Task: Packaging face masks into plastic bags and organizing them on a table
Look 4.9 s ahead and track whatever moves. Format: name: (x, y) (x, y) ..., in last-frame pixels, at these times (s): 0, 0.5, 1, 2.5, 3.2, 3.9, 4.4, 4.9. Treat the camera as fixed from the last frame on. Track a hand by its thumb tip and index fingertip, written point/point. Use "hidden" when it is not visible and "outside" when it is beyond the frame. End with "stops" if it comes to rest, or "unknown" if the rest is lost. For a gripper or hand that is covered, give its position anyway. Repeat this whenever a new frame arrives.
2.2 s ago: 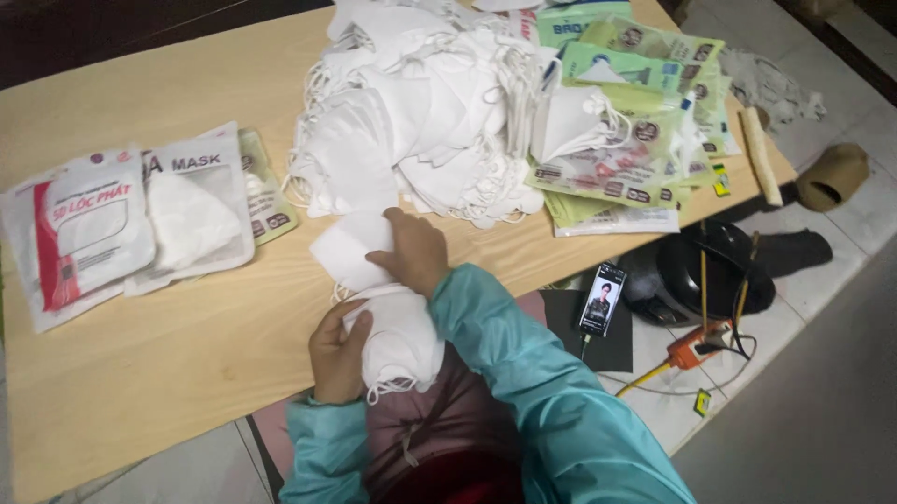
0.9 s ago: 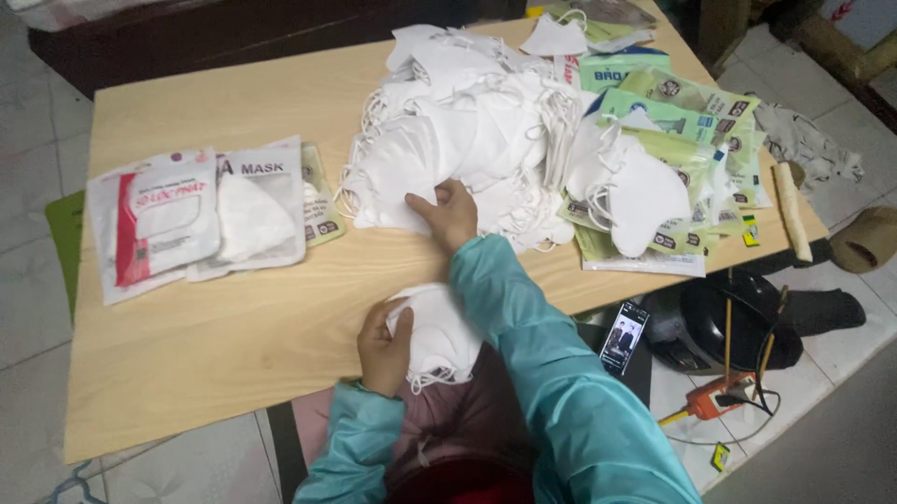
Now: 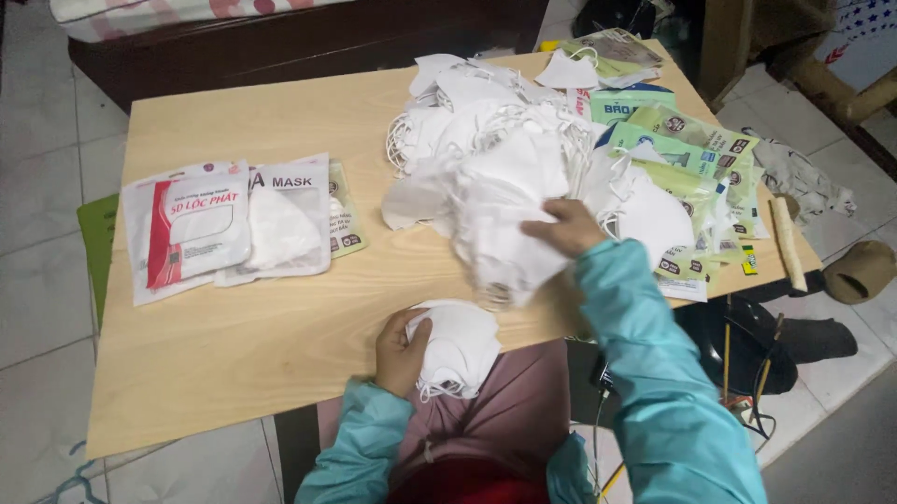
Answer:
stack of white face masks: (455, 347) (458, 346) (455, 351) (392, 314) (429, 315) (393, 297) (384, 303) (420, 301)
bunch of white face masks: (507, 217) (544, 229) stops
white face mask: hidden (459, 249) (446, 255) (442, 288) (436, 305) (440, 304) (470, 281) (429, 316)
left hand: (424, 318)/(422, 307) (427, 322)/(424, 310) (425, 323)/(422, 311) (365, 276)/(372, 270) (406, 291)/(391, 276) (347, 286)/(338, 287) (336, 294)/(329, 285) (391, 285)/(402, 275)
right hand: (534, 226)/(542, 214) (564, 242)/(584, 212) (469, 259)/(456, 244) (463, 273)/(459, 251) (451, 301)/(449, 278) (474, 298)/(473, 290) (507, 280)/(507, 267) (463, 301)/(458, 293)

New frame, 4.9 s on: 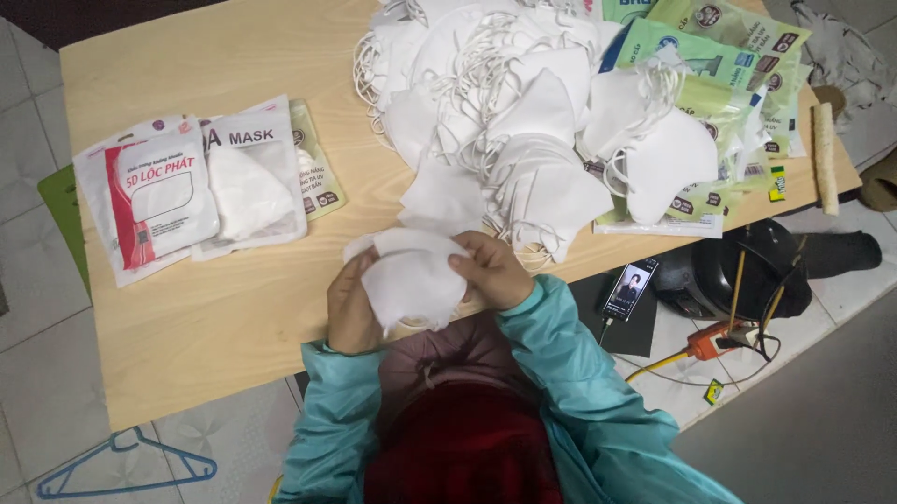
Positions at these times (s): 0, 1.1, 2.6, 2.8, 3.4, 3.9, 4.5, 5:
stack of white face masks: (404, 266) (400, 277) (379, 281) (378, 281) (373, 278) (389, 288) (341, 291) (431, 286)
white face mask: (442, 199) (442, 199) (440, 205) (436, 204) (419, 200) (393, 274) hidden hidden
left hand: (370, 254)/(380, 241) (366, 266)/(357, 243) (336, 271)/(299, 241) (340, 273)/(310, 245) (319, 264)/(323, 252) (361, 270)/(359, 262) (314, 280)/(311, 252) (404, 272)/(397, 260)
right hand: (451, 260)/(446, 251) (423, 261)/(424, 231) (446, 247)/(437, 222) (452, 238)/(446, 220) (451, 215)/(442, 198) (437, 259)/(434, 228) (395, 240)/(385, 226) (579, 226)/(618, 204)

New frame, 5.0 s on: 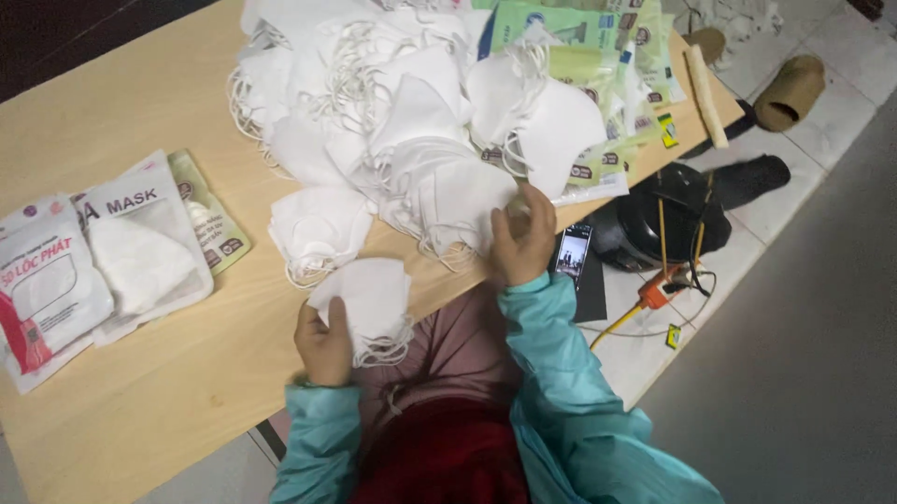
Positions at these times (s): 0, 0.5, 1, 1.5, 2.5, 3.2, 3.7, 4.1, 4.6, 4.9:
stack of white face masks: (367, 305) (374, 303) (376, 305) (373, 305) (376, 308) (383, 313) (381, 332) (377, 311) stops
white face mask: hidden hidden hidden hidden (451, 231) (443, 225) (388, 286) hidden hidden hidden
white face mask: hidden hidden hidden hidden hidden hidden hidden (458, 214) (446, 219) (444, 235)
left hand: (336, 299)/(327, 288) (341, 304)/(314, 283) (343, 305)/(344, 290) (342, 304)/(343, 290) (346, 301)/(335, 288) (352, 307)/(349, 294) (317, 312)/(347, 296) (349, 303)/(341, 294) (349, 310)/(346, 296) (349, 311)/(346, 298)
right hand: (495, 213)/(524, 185) (482, 206)/(530, 173) (477, 211)/(488, 208) (482, 215)/(487, 209) (465, 231)/(482, 207) (468, 224)/(474, 221) (427, 273)/(430, 267) (443, 252)/(447, 246) (471, 226)/(486, 206) (489, 228)/(492, 219)

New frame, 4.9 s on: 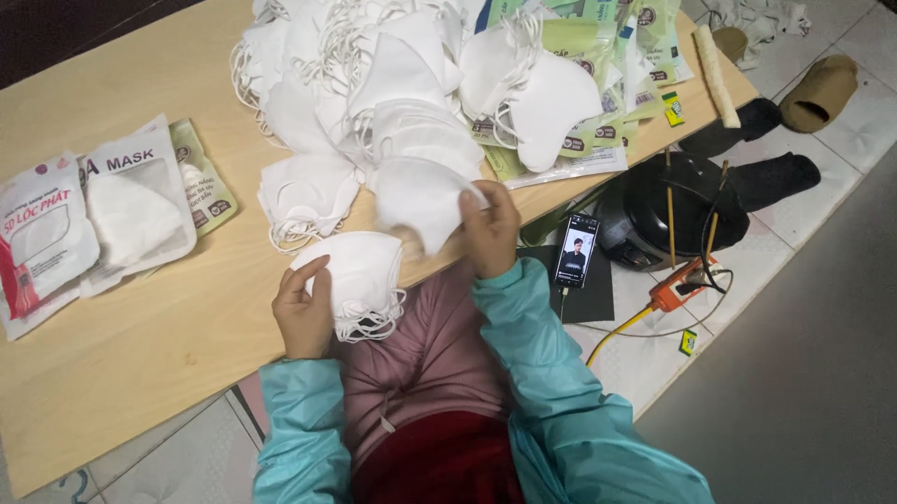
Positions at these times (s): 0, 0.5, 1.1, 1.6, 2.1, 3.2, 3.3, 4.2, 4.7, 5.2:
white face mask: (422, 199) (356, 268) hidden hidden hidden hidden hidden hidden hidden hidden
white face mask: hidden (436, 175) (431, 185) (355, 269) hidden hidden hidden hidden hidden hidden
white face mask: hidden hidden hidden hidden (424, 154) (424, 164) (423, 164) (431, 164) (354, 269) hidden
left hand: (326, 276)/(323, 261) (327, 266)/(324, 259) (326, 268)/(305, 247) (312, 268)/(323, 266) (324, 267)/(323, 259) (325, 266)/(322, 262) (325, 265)/(323, 261) (326, 266)/(316, 254) (320, 266)/(324, 262) (324, 266)/(322, 261)
right hand: (469, 193)/(473, 184) (409, 231)/(401, 217) (468, 183)/(472, 178) (385, 246)/(387, 234) (447, 182)/(472, 142) (444, 178)/(469, 150) (444, 176)/(467, 154) (469, 175)/(476, 169) (389, 252)/(391, 241) (432, 178)/(453, 134)

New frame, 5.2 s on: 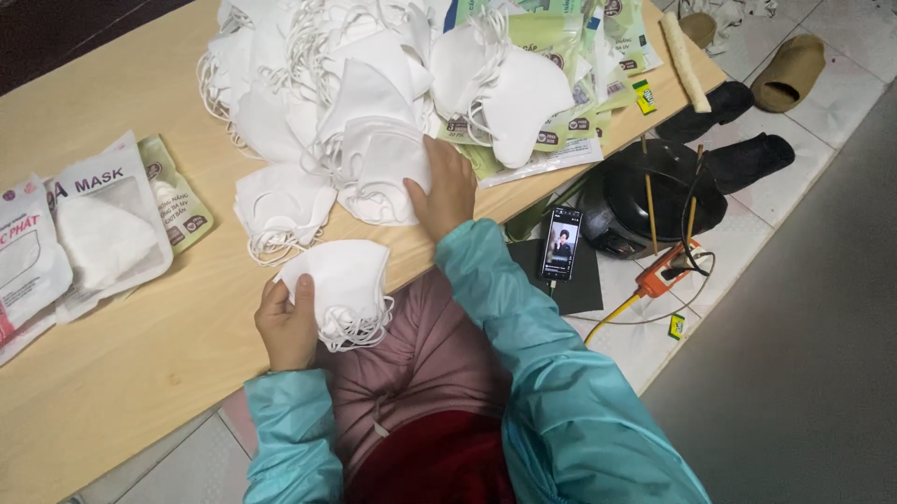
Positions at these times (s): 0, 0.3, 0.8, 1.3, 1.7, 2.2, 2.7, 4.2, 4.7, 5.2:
white face mask: hidden (391, 168) (392, 177) (392, 174) (392, 176) (348, 261) (341, 278) hidden hidden hidden
white face mask: hidden hidden hidden hidden hidden hidden (396, 173) (389, 173) (402, 172) (347, 267)
left hand: (305, 276)/(302, 271) (305, 278)/(302, 270) (307, 277)/(302, 269) (306, 277)/(302, 270) (305, 277)/(295, 268) (269, 283)/(304, 269) (302, 277)/(302, 269) (307, 277)/(305, 269) (307, 277)/(305, 270) (296, 276)/(301, 267)
right hand: (408, 181)/(426, 135) (413, 180)/(431, 144) (418, 182)/(430, 160) (412, 191)/(430, 163) (422, 175)/(435, 171) (380, 233)/(384, 219) (399, 206)/(404, 189) (412, 195)/(429, 166) (435, 180)/(443, 172) (370, 248)/(378, 235)

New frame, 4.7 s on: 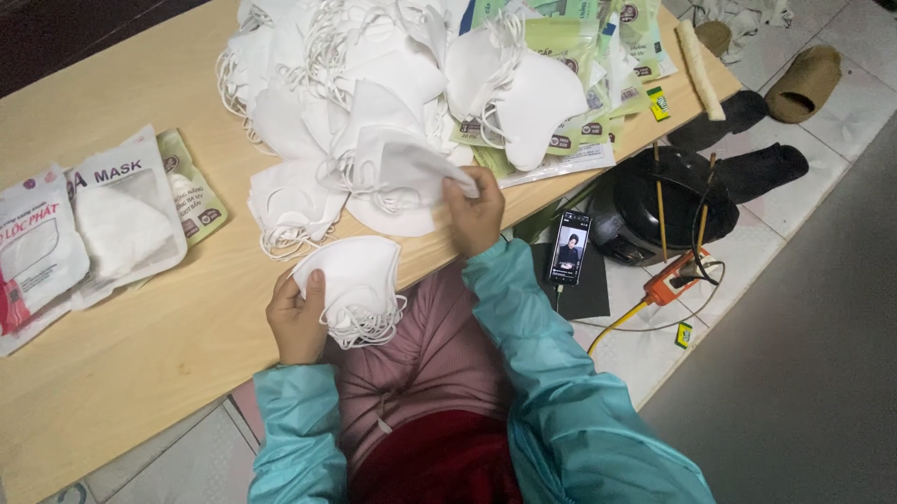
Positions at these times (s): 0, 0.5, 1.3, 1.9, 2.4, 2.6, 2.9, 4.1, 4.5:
stack of white face masks: (356, 284) (357, 293) (356, 284) (356, 286) (352, 285) (349, 292) (344, 283) (242, 296) (274, 287)
white face mask: (416, 171) (359, 263) hidden hidden hidden hidden hidden hidden hidden
white face mask: hidden (406, 174) (405, 177) (411, 196) (361, 265) (373, 242) (341, 271) hidden hidden
thick stack of white face masks: hidden hidden hidden hidden hidden hidden hidden (300, 241) (281, 189)
left hand: (319, 272)/(318, 265) (309, 271)/(313, 261) (320, 272)/(317, 265) (318, 271)/(319, 258) (305, 271)/(311, 263) (304, 271)/(308, 262) (297, 271)/(315, 261) (221, 304)/(233, 282) (256, 294)/(249, 273)
right hand: (448, 180)/(457, 172) (381, 245)/(390, 233) (433, 183)/(447, 164) (450, 187)/(454, 180) (402, 245)/(400, 218) (409, 226)/(409, 204) (370, 247)/(363, 223) (326, 280)/(313, 225) (304, 238)/(286, 197)

